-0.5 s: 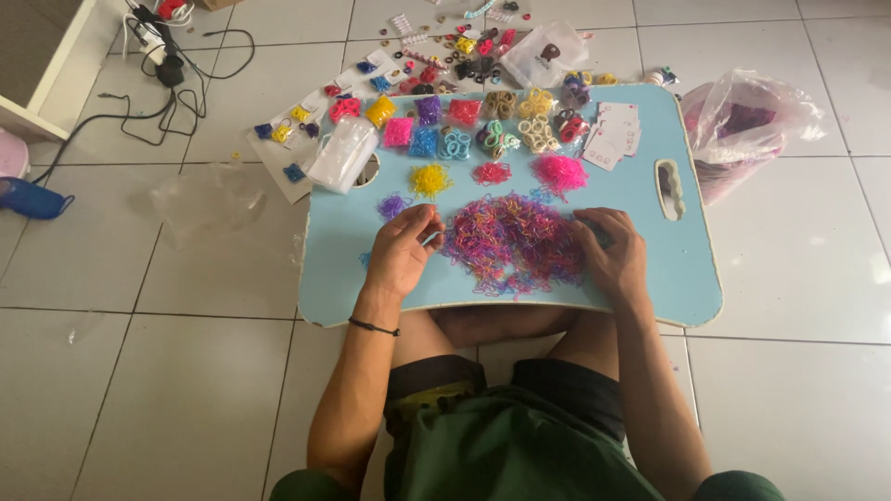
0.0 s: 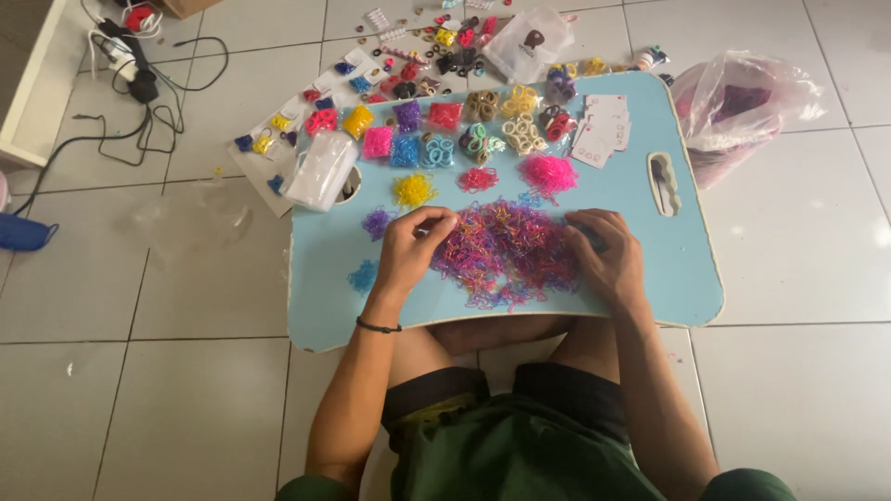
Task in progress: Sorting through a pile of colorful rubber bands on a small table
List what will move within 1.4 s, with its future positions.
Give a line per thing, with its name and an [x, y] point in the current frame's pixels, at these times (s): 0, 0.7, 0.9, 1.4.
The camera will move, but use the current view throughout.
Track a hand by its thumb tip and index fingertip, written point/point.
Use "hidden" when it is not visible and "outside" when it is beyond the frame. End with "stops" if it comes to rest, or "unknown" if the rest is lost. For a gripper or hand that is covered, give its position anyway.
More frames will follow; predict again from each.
small red rubber band: hidden hidden [499, 202] [489, 168]
left hand: [458, 221]/[457, 217] [479, 215]/[478, 216] [496, 197]/[499, 202] [489, 167]/[485, 167]

